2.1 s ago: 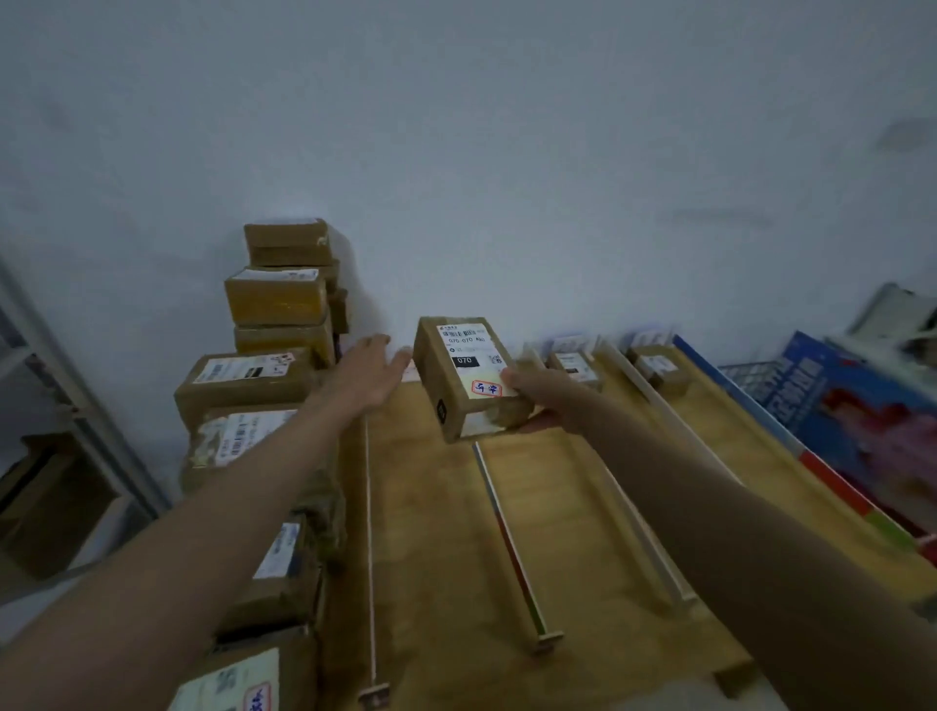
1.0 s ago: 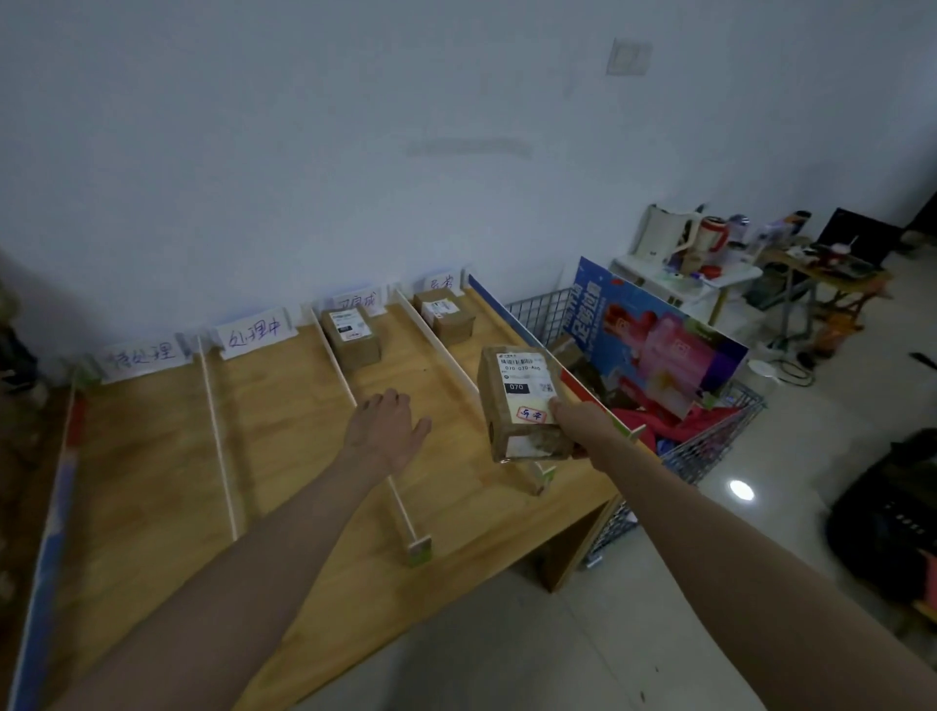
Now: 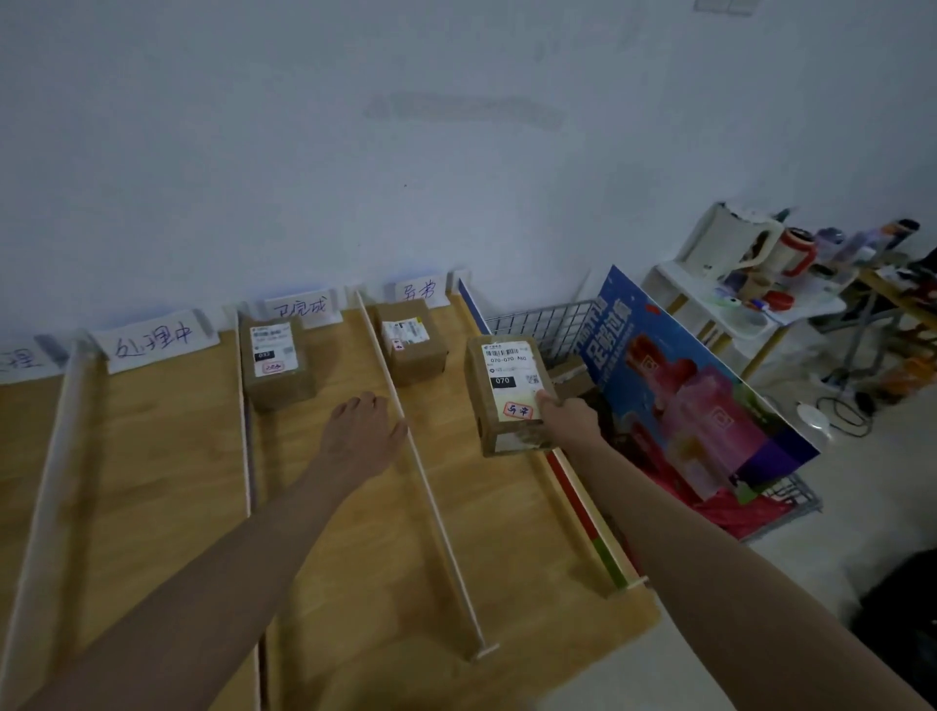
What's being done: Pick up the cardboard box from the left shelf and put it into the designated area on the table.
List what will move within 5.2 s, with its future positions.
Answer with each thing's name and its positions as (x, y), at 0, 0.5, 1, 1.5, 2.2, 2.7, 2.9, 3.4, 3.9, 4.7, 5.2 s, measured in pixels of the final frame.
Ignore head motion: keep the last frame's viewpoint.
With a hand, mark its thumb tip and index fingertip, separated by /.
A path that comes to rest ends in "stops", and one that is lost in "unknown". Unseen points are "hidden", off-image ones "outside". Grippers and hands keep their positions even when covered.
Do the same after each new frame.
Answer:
small cardboard box with yellowish-white label: (511, 393) (487, 328) (462, 320) (458, 325) stops
left hand: (403, 416)/(382, 405) (423, 365)/(400, 363) (418, 361)/(400, 365) (408, 366)/(389, 366) (388, 344)/(365, 343) (183, 448)/(141, 441) outside outside unknown
right hand: (541, 390)/(546, 415) (509, 322)/(512, 345) (481, 311)/(491, 328) (475, 319)/(486, 332) (455, 302)/(454, 293) (285, 371)/(285, 344) (144, 461)/(154, 417) outside outside outside outside

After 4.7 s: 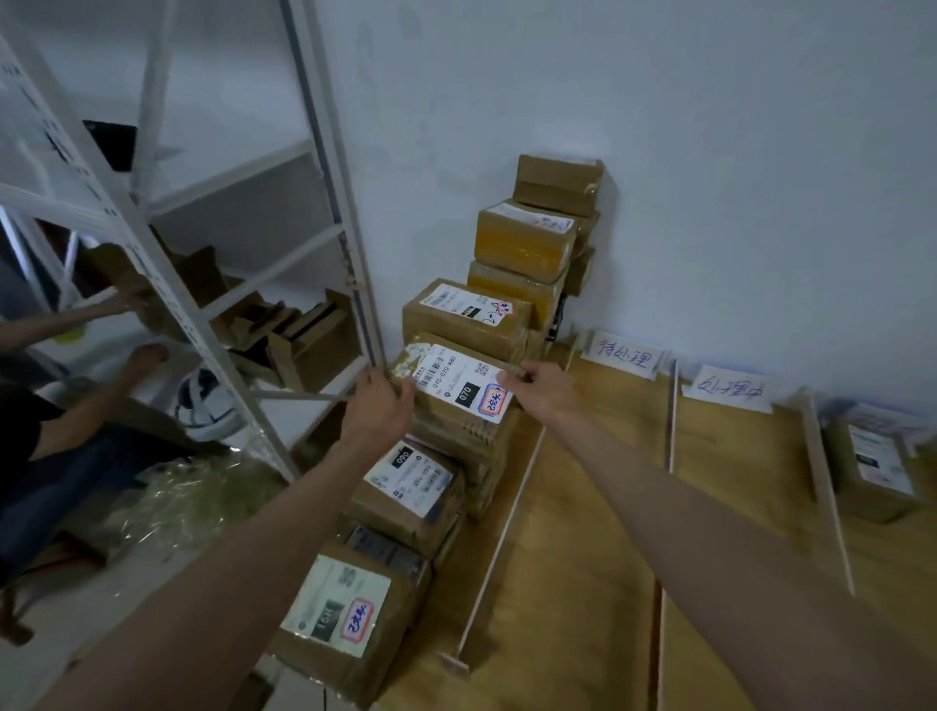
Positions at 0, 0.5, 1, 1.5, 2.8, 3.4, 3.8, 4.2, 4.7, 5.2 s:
taped cardboard box with white label: (455, 396) (451, 409) (560, 521) (846, 672) outside outside (919, 498) outside stops
left hand: (410, 375)/(381, 374) (400, 362)/(388, 356) (516, 443)/(505, 413) (707, 579)/(681, 526) outside/(927, 550) (920, 495)/(881, 474) (900, 497)/(867, 475) (917, 494)/(876, 470) (911, 564)/(854, 527) (810, 607)/(748, 556)
right hand: (498, 372)/(507, 384) (481, 408)/(498, 408) (596, 546)/(607, 563) outside outside outside outside outside outside outside

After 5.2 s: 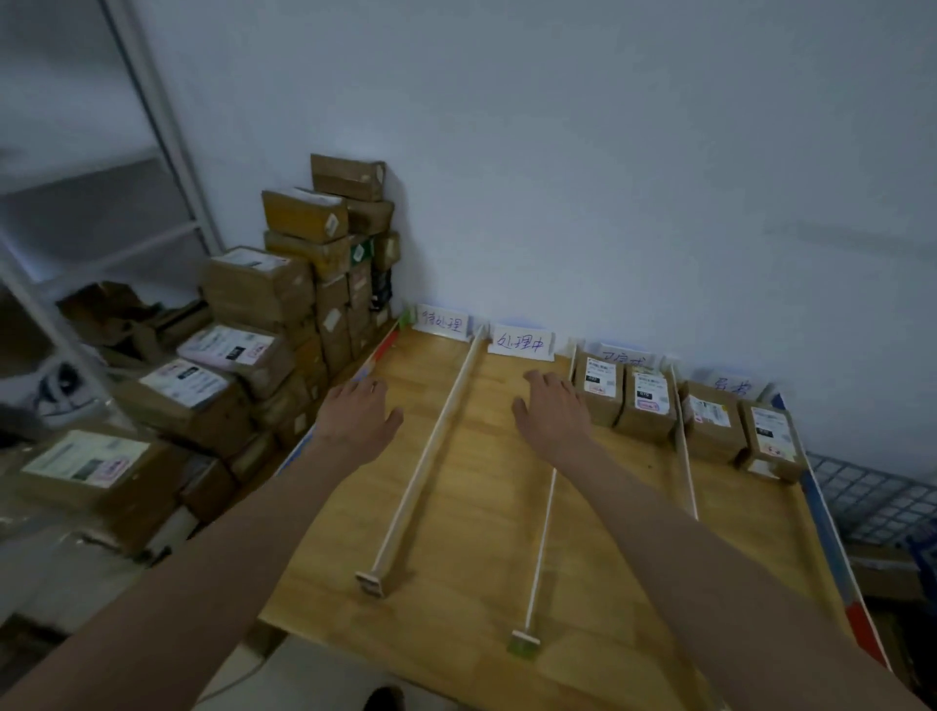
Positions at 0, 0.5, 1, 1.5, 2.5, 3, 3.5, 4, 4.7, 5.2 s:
small yellow-taped box with red-scribbled label: (305, 214) (305, 214) (305, 214) (305, 214) (310, 201) (346, 263) (369, 373) (417, 405) (481, 389) (489, 365)
left hand: (401, 405)/(383, 387) (237, 354)/(228, 343) (196, 294)/(190, 293) (247, 212)/(239, 206) (276, 179)/(267, 169) (304, 233)/(305, 213) (303, 352)/(310, 329) (341, 383)/(346, 361) (425, 376)/(417, 361) (440, 354)/(434, 340)
right hand: (519, 395)/(528, 375) (360, 356)/(378, 340) (295, 297)/(318, 290) (316, 218)/(336, 223) (321, 184)/(340, 202) (343, 258)/(362, 272) (365, 385)/(379, 399) (418, 414)/(429, 432) (492, 394)/(495, 408) (498, 369)/(501, 383)

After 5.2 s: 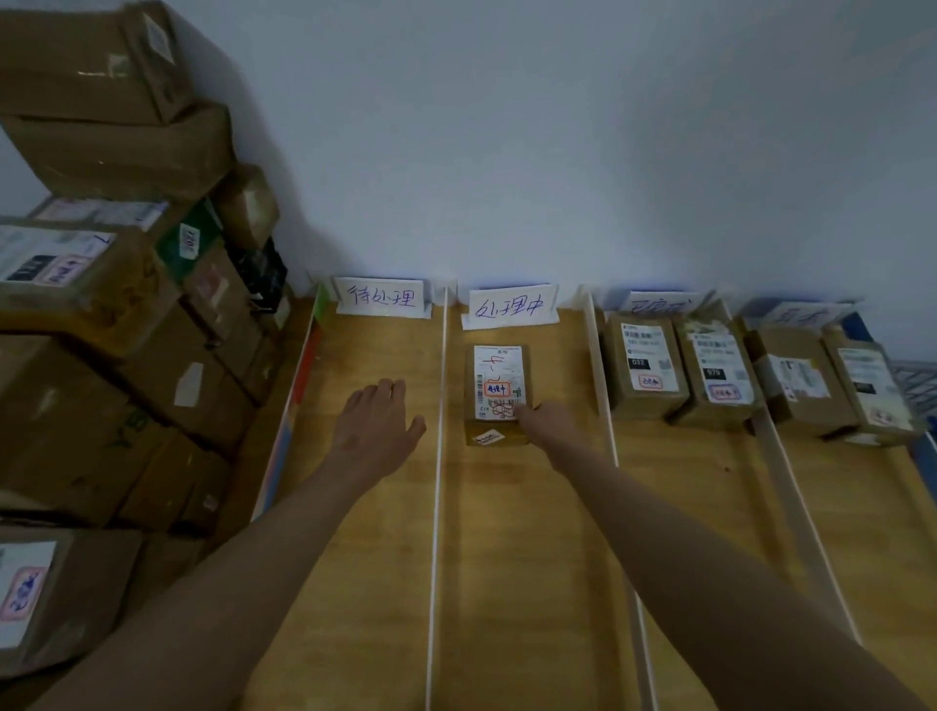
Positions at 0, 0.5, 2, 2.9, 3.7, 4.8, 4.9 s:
small yellow-taped box with red-scribbled label: (498, 393) (477, 369) stops
cardboard box with label marked 2-2-10: (59, 410) (59, 410) (59, 410) (59, 410) outside (125, 592) (188, 604)
left hand: (421, 410)/(400, 377) (402, 408)/(386, 380) (258, 545)/(225, 486) outside outside outside outside/(18, 499)
right hand: (518, 404)/(523, 416) (492, 382)/(505, 392) (439, 505)/(462, 433) outside/(32, 426) outside outside/(108, 695) outside/(208, 695)

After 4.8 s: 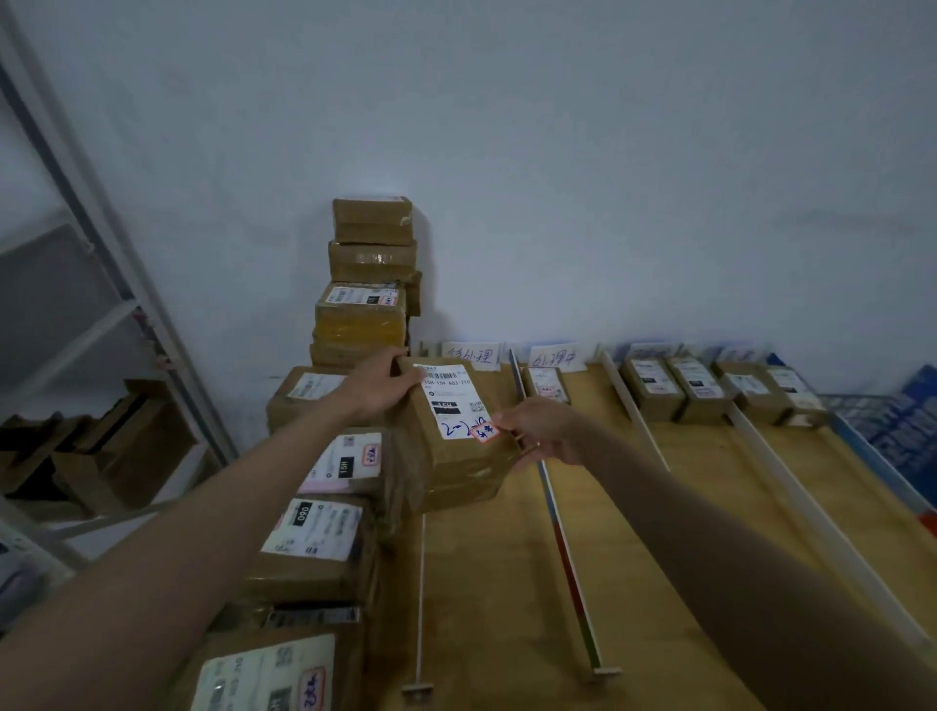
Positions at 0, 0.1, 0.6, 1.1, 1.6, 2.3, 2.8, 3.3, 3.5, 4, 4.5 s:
cardboard box with label marked 2-2-10: (454, 431) (485, 437) (766, 511) outside (921, 471) (823, 452) (797, 446) stops
left hand: (425, 365)/(413, 353) (454, 367)/(440, 364) (684, 478)/(646, 458) (854, 496)/(806, 471) (833, 441)/(799, 428) (796, 440)/(764, 426) (786, 449)/(754, 436) (791, 414)/(759, 403) (782, 399)/(746, 389) (691, 465)/(643, 453) (545, 524)/(497, 514)
right hand: (491, 421)/(492, 435) (526, 430)/(528, 442) (824, 514)/(815, 527) outside outside (857, 452)/(847, 460) (834, 448)/(822, 455) (856, 382)/(840, 371) (844, 371)/(821, 358) (756, 421)/(730, 405) (615, 461)/(594, 438)

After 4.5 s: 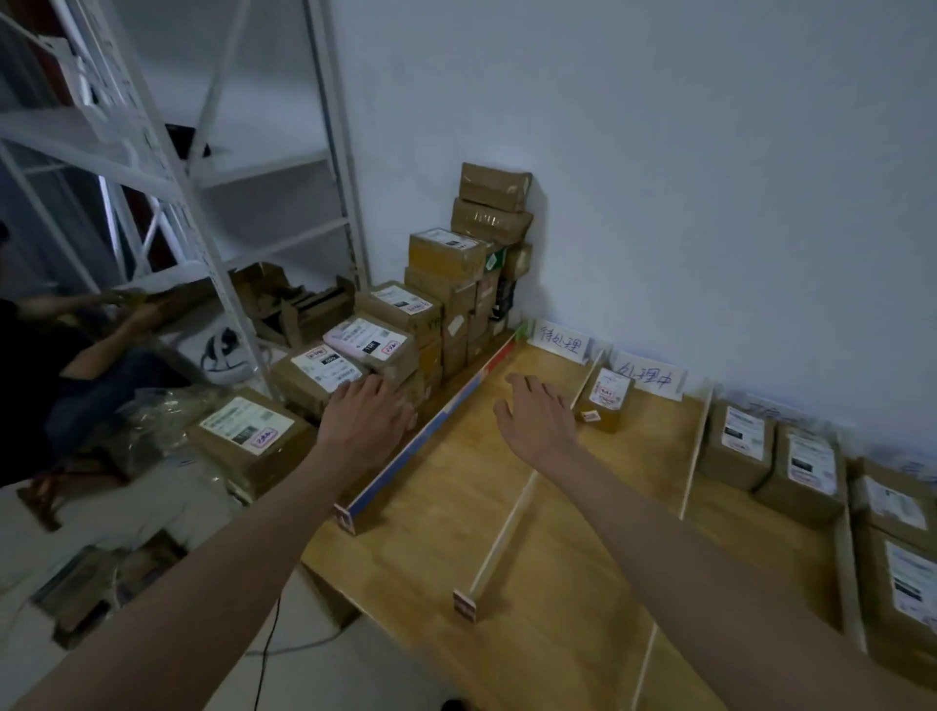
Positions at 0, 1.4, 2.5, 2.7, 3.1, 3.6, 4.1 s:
yellow-taped box marked 4-3-9: (447, 255) (444, 253) (489, 281) (530, 313) (600, 393) (656, 432) (650, 414)
left hand: (409, 401)/(393, 386) (424, 236)/(414, 239) (463, 243)/(466, 245) (484, 282)/(484, 282) (529, 351)/(528, 342) (571, 394)/(563, 385) (576, 394)/(570, 384)
right hand: (500, 395)/(509, 380) (466, 244)/(469, 250) (498, 275)/(506, 291) (539, 308)/(545, 323) (613, 393)/(615, 410) (669, 428)/(669, 448) (663, 414)/(675, 433)

